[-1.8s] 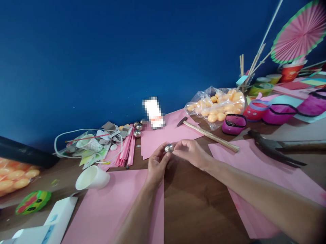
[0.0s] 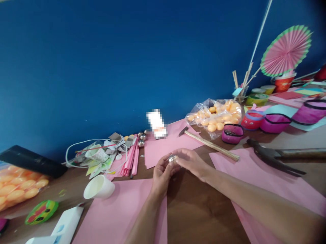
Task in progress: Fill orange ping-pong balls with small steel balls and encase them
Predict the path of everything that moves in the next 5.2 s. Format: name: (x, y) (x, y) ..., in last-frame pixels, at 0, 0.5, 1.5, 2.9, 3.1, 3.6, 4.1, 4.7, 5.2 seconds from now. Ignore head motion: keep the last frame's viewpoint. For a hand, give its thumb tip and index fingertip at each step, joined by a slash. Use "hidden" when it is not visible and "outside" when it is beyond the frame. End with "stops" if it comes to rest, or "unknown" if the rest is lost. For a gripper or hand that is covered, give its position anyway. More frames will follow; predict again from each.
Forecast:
orange ping-pong ball with silver studs: (172, 159) (173, 160) (172, 160) (154, 157) stops
small hammer with light wooden handle: (208, 144) (208, 144) (208, 144) (190, 161) stops
left hand: (172, 162)/(171, 155) (173, 162)/(171, 157) (169, 161)/(169, 156) (152, 158)/(152, 157) (151, 158)/(151, 157) (150, 157)/(152, 157) (152, 158)/(150, 155) (152, 158)/(151, 155) (152, 158)/(152, 156)

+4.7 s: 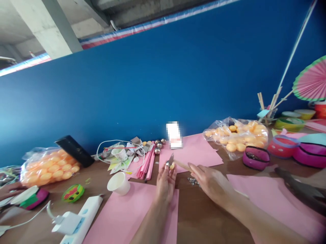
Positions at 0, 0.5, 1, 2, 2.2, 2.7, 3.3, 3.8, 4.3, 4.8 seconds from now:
orange ping-pong ball with silver studs: (170, 165) (170, 165) (170, 166) (169, 166) (171, 166) (172, 167) (175, 168) stops
small hammer with light wooden handle: (206, 178) (206, 175) (206, 175) (205, 178) (208, 174) (223, 166) stops
left hand: (168, 166)/(166, 163) (167, 166)/(168, 165) (167, 166)/(169, 164) (165, 166)/(169, 166) (167, 166)/(171, 164) (170, 166)/(173, 165) (172, 168)/(175, 163) (174, 168)/(176, 164) stops
right hand: (195, 173)/(190, 164) (196, 171)/(190, 163) (196, 171)/(191, 163) (195, 173)/(190, 165) (198, 169)/(192, 162) (212, 160)/(206, 153) (215, 160)/(207, 155) (204, 169)/(197, 168) (202, 172)/(198, 175) (201, 173)/(198, 177)

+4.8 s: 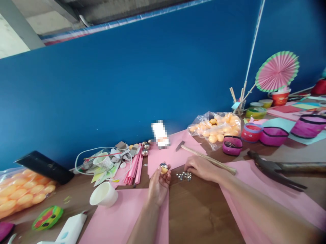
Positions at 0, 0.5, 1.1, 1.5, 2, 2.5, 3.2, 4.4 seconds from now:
orange ping-pong ball with silver studs: (164, 168) (165, 168) (169, 169) (171, 168) stops
left hand: (162, 168)/(164, 165) (163, 167)/(166, 165) (167, 170)/(167, 161) (168, 170)/(167, 162) (168, 169)/(168, 161) (171, 171)/(168, 161) (173, 173)/(170, 162) (174, 173)/(170, 162)
right hand: (187, 168)/(185, 172) (189, 166)/(186, 168) (184, 166)/(183, 168) (182, 165)/(182, 166) (179, 167)/(179, 169) (178, 169)/(178, 171) stops

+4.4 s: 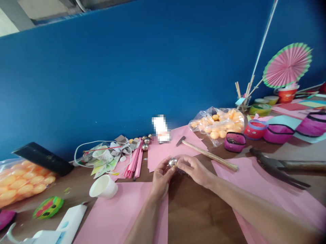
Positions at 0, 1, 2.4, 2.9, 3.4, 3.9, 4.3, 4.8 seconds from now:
orange ping-pong ball with silver studs: (173, 163) (173, 163) (174, 163) (171, 163) (167, 162) (158, 159) stops
small hammer with light wooden handle: (207, 154) (207, 154) (207, 154) (207, 154) (207, 153) (192, 160) stops
left hand: (175, 168)/(171, 157) (174, 168)/(171, 158) (175, 168)/(172, 158) (171, 165)/(169, 158) (162, 162)/(163, 156) (156, 160)/(155, 156) stops
right hand: (179, 164)/(178, 167) (178, 165)/(179, 169) (179, 165)/(179, 165) (179, 163)/(178, 162) (203, 150)/(198, 148) (185, 159)/(181, 156) stops

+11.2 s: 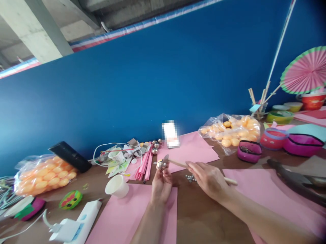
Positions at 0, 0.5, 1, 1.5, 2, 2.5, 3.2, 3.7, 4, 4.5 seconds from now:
orange ping-pong ball with silver studs: (161, 165) (163, 164) (164, 164) (167, 164) (171, 166) (171, 166) (172, 166) stops
small hammer with light wooden handle: (200, 171) (199, 171) (222, 158) stops
left hand: (160, 168)/(162, 161) (160, 166)/(163, 161) (159, 165)/(164, 162) (163, 164)/(169, 163) (165, 164)/(171, 163) (166, 164)/(172, 163) (167, 164)/(172, 164) stops
right hand: (193, 169)/(188, 164) (193, 168)/(188, 163) (211, 154)/(207, 153) (186, 179)/(186, 175) (190, 174)/(190, 177) (190, 175)/(189, 178) (190, 175)/(189, 178) (189, 175)/(189, 178) (188, 174)/(187, 175) (189, 172)/(188, 175)

